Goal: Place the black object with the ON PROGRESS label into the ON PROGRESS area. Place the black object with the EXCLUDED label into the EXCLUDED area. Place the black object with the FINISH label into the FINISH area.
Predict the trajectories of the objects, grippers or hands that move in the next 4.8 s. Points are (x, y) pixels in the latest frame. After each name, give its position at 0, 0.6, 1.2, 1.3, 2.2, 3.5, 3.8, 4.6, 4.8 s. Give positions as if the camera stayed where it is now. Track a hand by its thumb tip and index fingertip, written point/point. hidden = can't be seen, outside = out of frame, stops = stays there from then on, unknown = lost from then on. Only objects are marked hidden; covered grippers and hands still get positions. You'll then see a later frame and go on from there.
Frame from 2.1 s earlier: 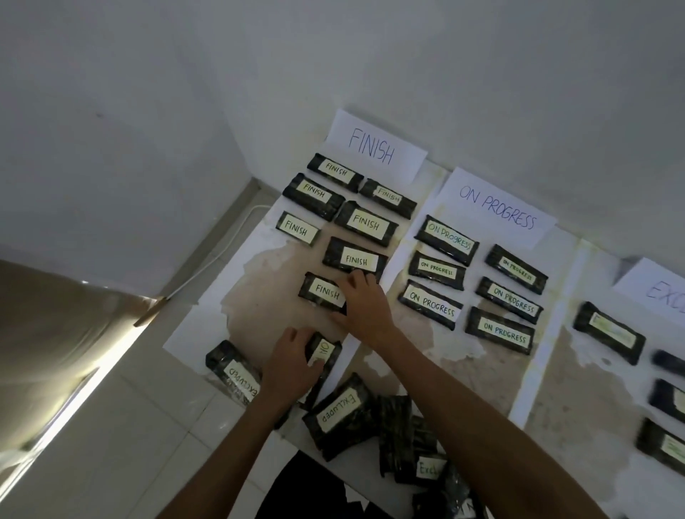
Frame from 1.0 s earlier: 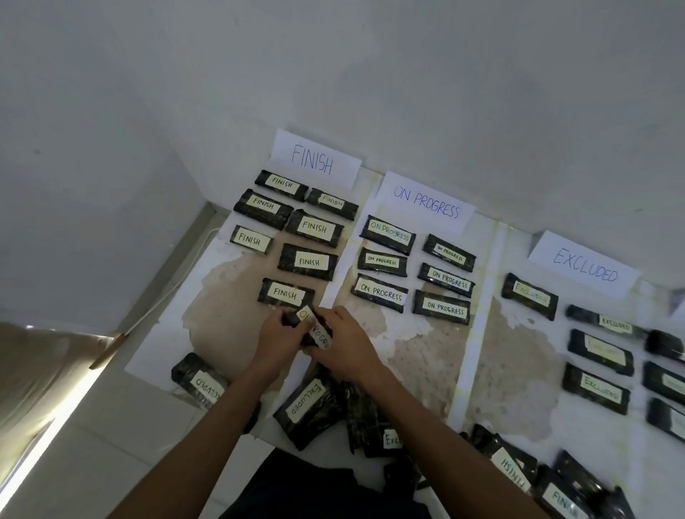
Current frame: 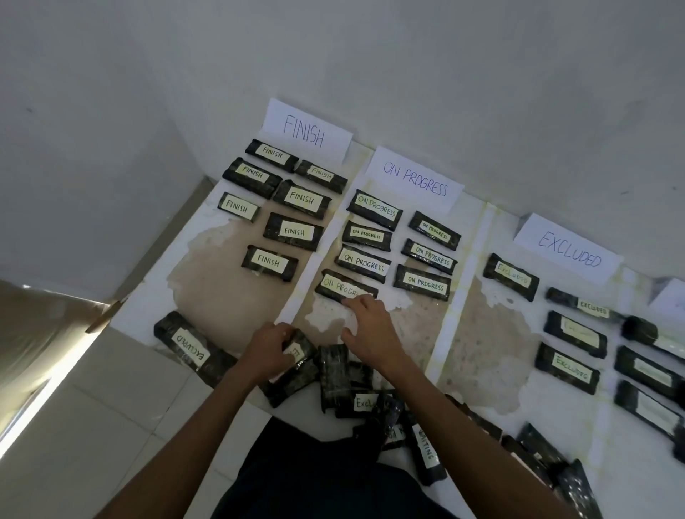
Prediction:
black packet labeled EXCLUDED: (289, 355) (351, 333) (487, 328) (496, 324) (504, 310) stops
black packet labeled FINISH: (474, 436) (474, 436) (474, 436) (474, 436) (474, 436) (479, 400) (464, 390) (286, 330) (239, 302)
left hand: (292, 355)/(291, 334) (345, 326)/(336, 311) (459, 337)/(460, 310) (466, 339)/(471, 310) (467, 343)/(478, 316) (480, 424)/(476, 381) (461, 410)/(459, 373) (278, 353)/(285, 321) (227, 322)/(239, 290)
right hand: (344, 328)/(345, 300) (343, 351)/(356, 315) (485, 348)/(488, 318) (496, 340)/(498, 309) (502, 341)/(504, 313) (487, 406)/(492, 399) (468, 399)/(477, 385) (307, 342)/(316, 310) (262, 319)/(272, 286)

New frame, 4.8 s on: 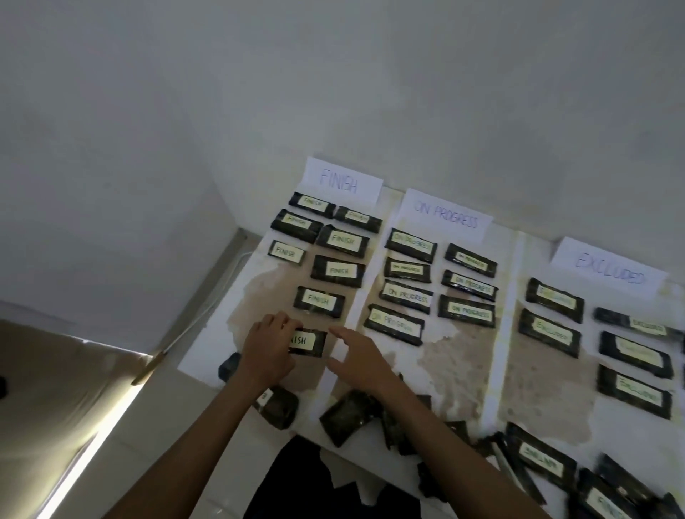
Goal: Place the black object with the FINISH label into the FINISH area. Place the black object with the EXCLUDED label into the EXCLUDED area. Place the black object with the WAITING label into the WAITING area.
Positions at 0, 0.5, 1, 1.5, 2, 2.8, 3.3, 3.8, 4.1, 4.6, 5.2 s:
black packet labeled FINISH: (299, 340) (270, 288) stops
thick black roll labeled EXCLUDED: (260, 393) (260, 393) (260, 393) (259, 383) (327, 367) (451, 377) (548, 395) (556, 368) (557, 367) (551, 364) (551, 364)
black packet labeled WAITING: (541, 457) (541, 457) (541, 457) (541, 457) (541, 457) (541, 457) (541, 457) (541, 457) (541, 457) (535, 455) (585, 449)
left hand: (289, 360)/(298, 329) (254, 294)/(266, 276) (253, 311)/(266, 289) (242, 385)/(235, 353) (317, 411)/(310, 371) (414, 386)/(434, 349) (510, 392)/(527, 364) (523, 371)/(538, 339) (516, 370)/(539, 343) (513, 443)/(527, 419) (568, 457)/(569, 440)
right hand: (325, 355)/(330, 323) (292, 354)/(291, 333) (284, 358)/(281, 341) (256, 384)/(266, 376) (317, 382)/(335, 383) (475, 403)/(508, 387) (579, 435)/(596, 410) (583, 409)/(594, 386) (582, 416)/(597, 389) (548, 473)/(545, 436) (588, 464)/(603, 451)

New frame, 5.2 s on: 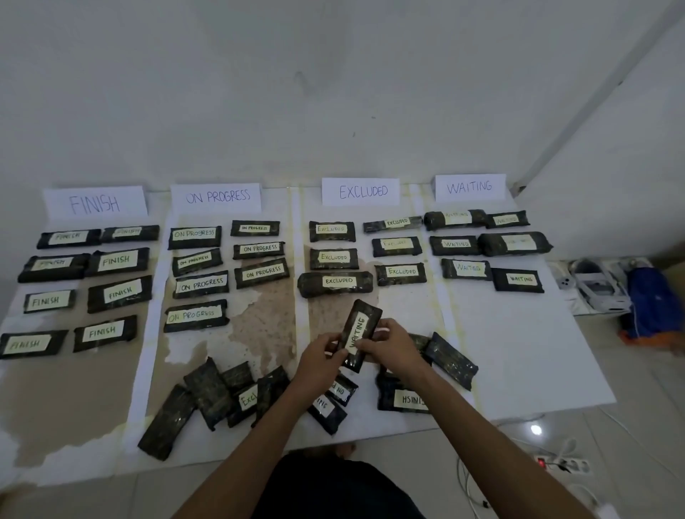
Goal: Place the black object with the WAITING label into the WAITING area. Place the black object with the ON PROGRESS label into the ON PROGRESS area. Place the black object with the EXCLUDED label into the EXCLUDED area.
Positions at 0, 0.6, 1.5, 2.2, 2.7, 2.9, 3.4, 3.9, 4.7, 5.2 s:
black packet labeled WAITING: (359, 334) (404, 327) (471, 295) stops
black packet labeled ON PROGRESS: (449, 360) (449, 360) (449, 360) (444, 343) (462, 339) (448, 333) (395, 336) (286, 328) (263, 312) (264, 313)
left hand: (343, 347)/(345, 333) (384, 317)/(387, 303) (445, 308)/(444, 292) (437, 344)/(436, 322) (463, 351)/(456, 326) (468, 362)/(437, 325) (379, 352)/(384, 316) (266, 346)/(266, 309) (234, 389)/(192, 378) (203, 394)/(211, 381)
right hand: (355, 343)/(370, 328) (421, 344)/(408, 314) (486, 305)/(478, 282) (464, 353)/(456, 341) (471, 342)/(463, 334) (452, 337)/(452, 334) (413, 351)/(401, 319) (299, 344)/(292, 314) (262, 343)/(256, 316) (250, 373)/(242, 352)

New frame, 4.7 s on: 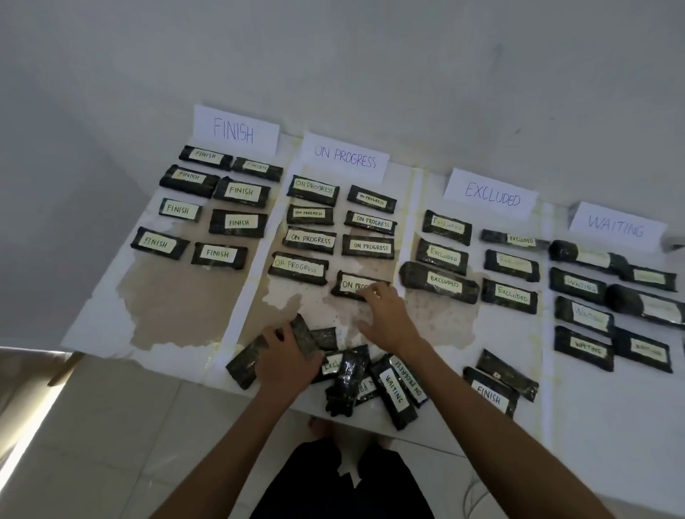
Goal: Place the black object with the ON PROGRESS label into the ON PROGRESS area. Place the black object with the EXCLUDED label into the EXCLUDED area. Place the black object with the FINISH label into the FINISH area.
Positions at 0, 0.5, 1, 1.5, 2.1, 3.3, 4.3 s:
black packet labeled EXCLUDED: (298, 337) (301, 339) (306, 363) (378, 348) (496, 325) stops
slim black packet labeled EXCLUDED: (507, 375) (507, 375) (507, 375) (507, 375) (507, 375) (504, 375) (459, 367)
left hand: (322, 351)/(285, 325) (299, 346)/(306, 337) (299, 365)/(310, 348) (363, 343)/(357, 311) (459, 338)/(468, 314) (482, 379)/(482, 361) (466, 383)/(461, 346)
right hand: (359, 318)/(359, 290) (348, 345)/(345, 321) (337, 374)/(311, 336) (398, 370)/(392, 331) (508, 348)/(514, 317) (522, 394)/(523, 384) (481, 365)/(482, 354)

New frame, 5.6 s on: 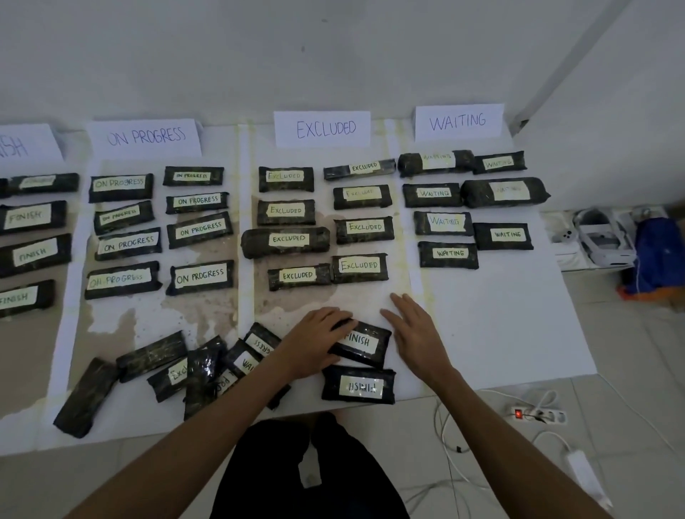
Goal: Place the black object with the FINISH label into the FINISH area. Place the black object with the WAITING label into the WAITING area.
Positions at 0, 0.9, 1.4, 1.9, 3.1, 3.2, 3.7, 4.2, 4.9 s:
black packet labeled FINISH: (359, 341) (252, 334) (86, 375) (8, 352) (17, 339) stops
black packet labeled WAITING: (86, 397) (86, 397) (86, 397) (86, 397) (32, 359) (22, 363) (21, 370) (83, 352) (266, 312)
left hand: (336, 359)/(354, 321) (242, 365)/(239, 315) (71, 415)/(64, 364) outside (12, 404)/(13, 374) (13, 400)/(15, 369) (38, 392)/(25, 345) (71, 371)/(71, 352) (244, 317)/(252, 296)
right hand: (399, 326)/(386, 311) (295, 327)/(291, 308) (147, 349)/(130, 334) (78, 356)/(64, 347) (37, 366)/(44, 351) (28, 369)/(28, 359) (25, 375)/(28, 372) (95, 353)/(107, 353) (327, 326)/(332, 302)

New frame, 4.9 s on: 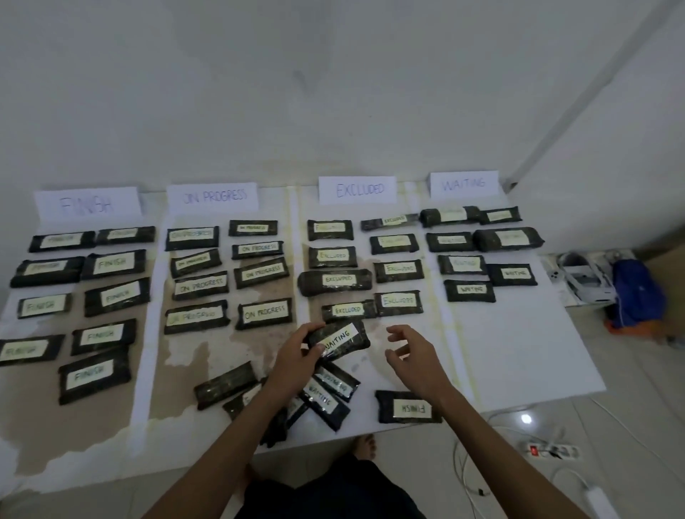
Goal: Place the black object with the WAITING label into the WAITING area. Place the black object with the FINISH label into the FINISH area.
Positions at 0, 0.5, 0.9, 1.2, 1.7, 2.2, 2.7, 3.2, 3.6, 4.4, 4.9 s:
black packet labeled WAITING: (338, 338) (439, 328) (498, 310) (523, 299) (526, 306) (524, 306) (524, 306) (524, 306) (524, 306) (524, 306) hidden
black packet labeled FINISH: (410, 408) (410, 408) (410, 408) (410, 408) (410, 408) (410, 408) (411, 408) (398, 393) (363, 402) (191, 396) (61, 423)
left hand: (320, 343)/(326, 325) (424, 332)/(429, 313) (485, 313)/(490, 296) (513, 304)/(518, 283) (517, 321)/(516, 293) (491, 335)/(499, 318) (401, 415)/(403, 388) (393, 410)/(378, 385) (349, 399)/(362, 381) (187, 437)/(182, 390) (27, 469)/(44, 414)
right hand: (387, 350)/(388, 329) (484, 361)/(480, 344) (521, 347)/(522, 336) (522, 349)/(519, 334) (521, 346)/(520, 331) (506, 359)/(503, 340) (430, 429)/(419, 389) (403, 424)/(409, 390) (378, 386)/(377, 364) (200, 389)/(210, 356) (93, 394)/(104, 380)

